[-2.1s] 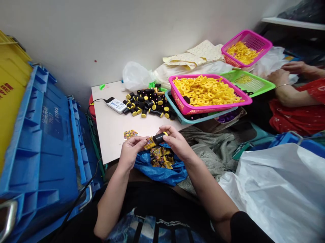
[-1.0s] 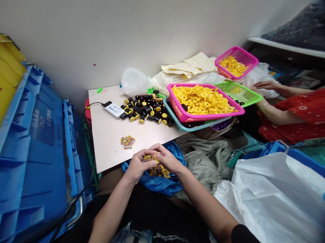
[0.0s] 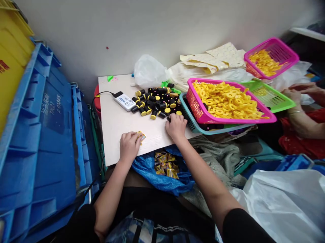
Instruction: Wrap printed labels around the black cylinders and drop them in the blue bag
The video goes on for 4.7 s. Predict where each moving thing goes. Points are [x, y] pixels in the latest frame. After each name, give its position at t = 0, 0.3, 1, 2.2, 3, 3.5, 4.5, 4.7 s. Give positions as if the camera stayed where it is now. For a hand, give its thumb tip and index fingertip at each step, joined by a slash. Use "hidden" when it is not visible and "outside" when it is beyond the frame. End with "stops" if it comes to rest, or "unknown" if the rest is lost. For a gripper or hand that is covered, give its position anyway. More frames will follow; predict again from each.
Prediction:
black cylinder with yellow cap: [169, 119] [175, 131] [177, 149] [174, 155] [173, 167] [173, 165] hidden hidden
yellow printed label: [141, 136] [140, 135] [164, 156] [164, 156] [169, 166] [168, 164] hidden hidden
left hand: [140, 137]/[141, 135] [141, 133]/[140, 134] [166, 153]/[160, 147] [167, 153]/[163, 147] [184, 180]/[177, 162] [182, 174]/[176, 159] [139, 140]/[139, 136] [137, 139]/[135, 137]
right hand: [169, 121]/[169, 118] [172, 132]/[173, 129] [185, 149]/[176, 138] [178, 161]/[174, 147] [191, 170]/[166, 147] [181, 164]/[167, 150] [184, 127]/[182, 119] [185, 126]/[184, 123]

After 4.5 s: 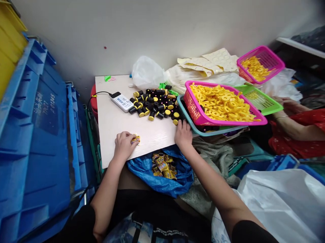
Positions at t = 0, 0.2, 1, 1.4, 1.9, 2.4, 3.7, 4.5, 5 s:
black cylinder with yellow cap: hidden hidden [173, 148] [174, 155] [177, 162] [171, 164] hidden hidden hidden
black cylinder with yellow cap: hidden hidden hidden hidden hidden hidden [167, 134] [175, 151] [172, 154]
yellow printed label: [136, 139] [133, 139] [157, 151] [159, 156] [166, 160] [167, 164] hidden hidden hidden
yellow printed label: hidden hidden hidden hidden hidden hidden [129, 133] [156, 152] [158, 155]
left hand: [138, 141]/[137, 138] [135, 141]/[134, 139] [158, 149]/[156, 144] [168, 159]/[164, 147] [176, 168]/[170, 148] [179, 170]/[173, 157] [125, 134]/[126, 133] [155, 150]/[153, 147] [157, 153]/[156, 147]
right hand: [181, 129]/[180, 120] [183, 128]/[182, 125] [177, 152]/[174, 141] [174, 162]/[174, 149] [189, 158]/[173, 152] [181, 162]/[170, 158] [165, 136]/[169, 130] [182, 151]/[175, 142] [175, 160]/[172, 147]

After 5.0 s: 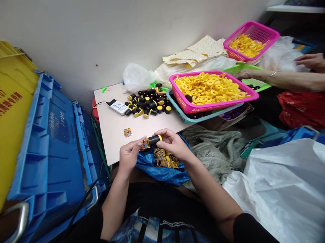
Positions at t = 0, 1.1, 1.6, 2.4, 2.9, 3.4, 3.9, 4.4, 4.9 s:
black cylinder with yellow cap: hidden hidden hidden hidden [149, 120] [171, 130] [156, 136] [151, 140] [154, 141]
yellow printed label: hidden hidden hidden hidden [128, 134] [131, 134] [132, 136] [140, 142] [145, 144]
left hand: [142, 142]/[144, 138] [156, 150]/[150, 140] [160, 150]/[155, 139] [165, 159]/[161, 147] [128, 135]/[127, 135] [128, 134]/[129, 130] [128, 134]/[126, 135] [138, 138]/[137, 140] [143, 138]/[143, 140]
right hand: [156, 144]/[155, 135] [160, 144]/[152, 135] [159, 141]/[154, 138] [153, 128]/[152, 129] [147, 121]/[144, 117] [168, 134]/[170, 127] [157, 140]/[157, 133] [152, 144]/[150, 135] [155, 144]/[154, 136]

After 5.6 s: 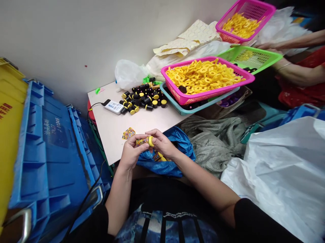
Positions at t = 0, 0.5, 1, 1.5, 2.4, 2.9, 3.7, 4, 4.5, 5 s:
black cylinder with yellow cap: [146, 142] [156, 148] [155, 152] [155, 152] [155, 152] [155, 152] [155, 152] [155, 152] hidden hidden
black cylinder with yellow cap: hidden hidden hidden [150, 123] [151, 136] [153, 138] [154, 135] [147, 141] [147, 144] hidden
yellow printed label: [142, 142] [150, 147] hidden hidden hidden hidden hidden hidden hidden hidden
yellow printed label: hidden hidden [127, 136] [123, 135] [136, 135] [142, 138] [145, 141] [142, 142] [145, 144] hidden
left hand: [150, 144]/[147, 137] [157, 147]/[156, 143] [126, 137]/[125, 137] [119, 136]/[119, 137] [133, 131]/[128, 129] [143, 141]/[140, 135] [142, 139]/[143, 136] [149, 142]/[147, 135] [153, 144]/[151, 138] [153, 151]/[153, 143]
right hand: [152, 140]/[147, 135] [152, 143]/[153, 141] [148, 111]/[147, 109] [148, 122]/[151, 119] [142, 133]/[142, 135] [141, 139]/[147, 143] [154, 138]/[150, 129] [152, 144]/[144, 130] [151, 140]/[143, 136] [152, 107]/[153, 105]

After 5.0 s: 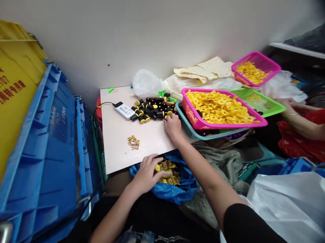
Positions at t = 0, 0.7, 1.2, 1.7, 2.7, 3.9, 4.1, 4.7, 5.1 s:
black cylinder with yellow cap: [167, 117] [169, 138] [162, 153] [172, 154] [161, 158] hidden hidden hidden hidden
black cylinder with yellow cap: hidden hidden hidden hidden hidden [174, 126] [172, 135] [170, 153] [167, 161]
yellow printed label: hidden [131, 142] [145, 147] [152, 154] [158, 158] hidden hidden hidden hidden
yellow printed label: hidden hidden hidden hidden hidden [132, 143] [128, 141] [157, 159] [161, 162]
left hand: [162, 169]/[163, 160] [130, 142]/[130, 144] [151, 151]/[141, 139] [151, 151]/[149, 147] [166, 163]/[162, 151] [132, 141]/[130, 142] [132, 142]/[127, 139] [157, 156]/[155, 152] [169, 165]/[164, 153]
right hand: [165, 121]/[166, 119] [168, 137]/[169, 131] [152, 149]/[149, 151] [172, 148]/[168, 147] [172, 154]/[159, 151] [173, 126]/[174, 123] [172, 135]/[171, 130] [174, 152]/[169, 144] [175, 166]/[166, 151]

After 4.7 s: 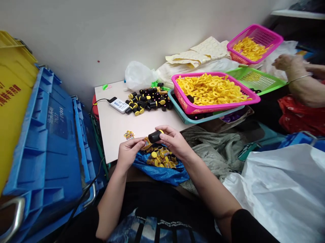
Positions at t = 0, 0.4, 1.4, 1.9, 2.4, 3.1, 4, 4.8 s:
black cylinder with yellow cap: [155, 136] [154, 144] hidden hidden hidden hidden hidden hidden
black cylinder with yellow cap: hidden hidden hidden [161, 103] [159, 129] [157, 135] [151, 144] hidden
yellow printed label: hidden hidden [129, 135] [127, 134] [126, 134] [142, 139] [147, 144] hidden
left hand: [145, 141]/[144, 139] [155, 147]/[152, 138] [131, 137]/[132, 134] [126, 132]/[126, 133] [125, 132]/[121, 132] [141, 136]/[140, 135] [155, 148]/[151, 139] [142, 140]/[143, 137]
right hand: [159, 135]/[156, 129] [159, 147]/[153, 136] [159, 106]/[162, 99] [159, 104]/[159, 97] [159, 133]/[160, 127] [162, 136]/[159, 132] [159, 141]/[152, 139] [154, 109]/[153, 102]

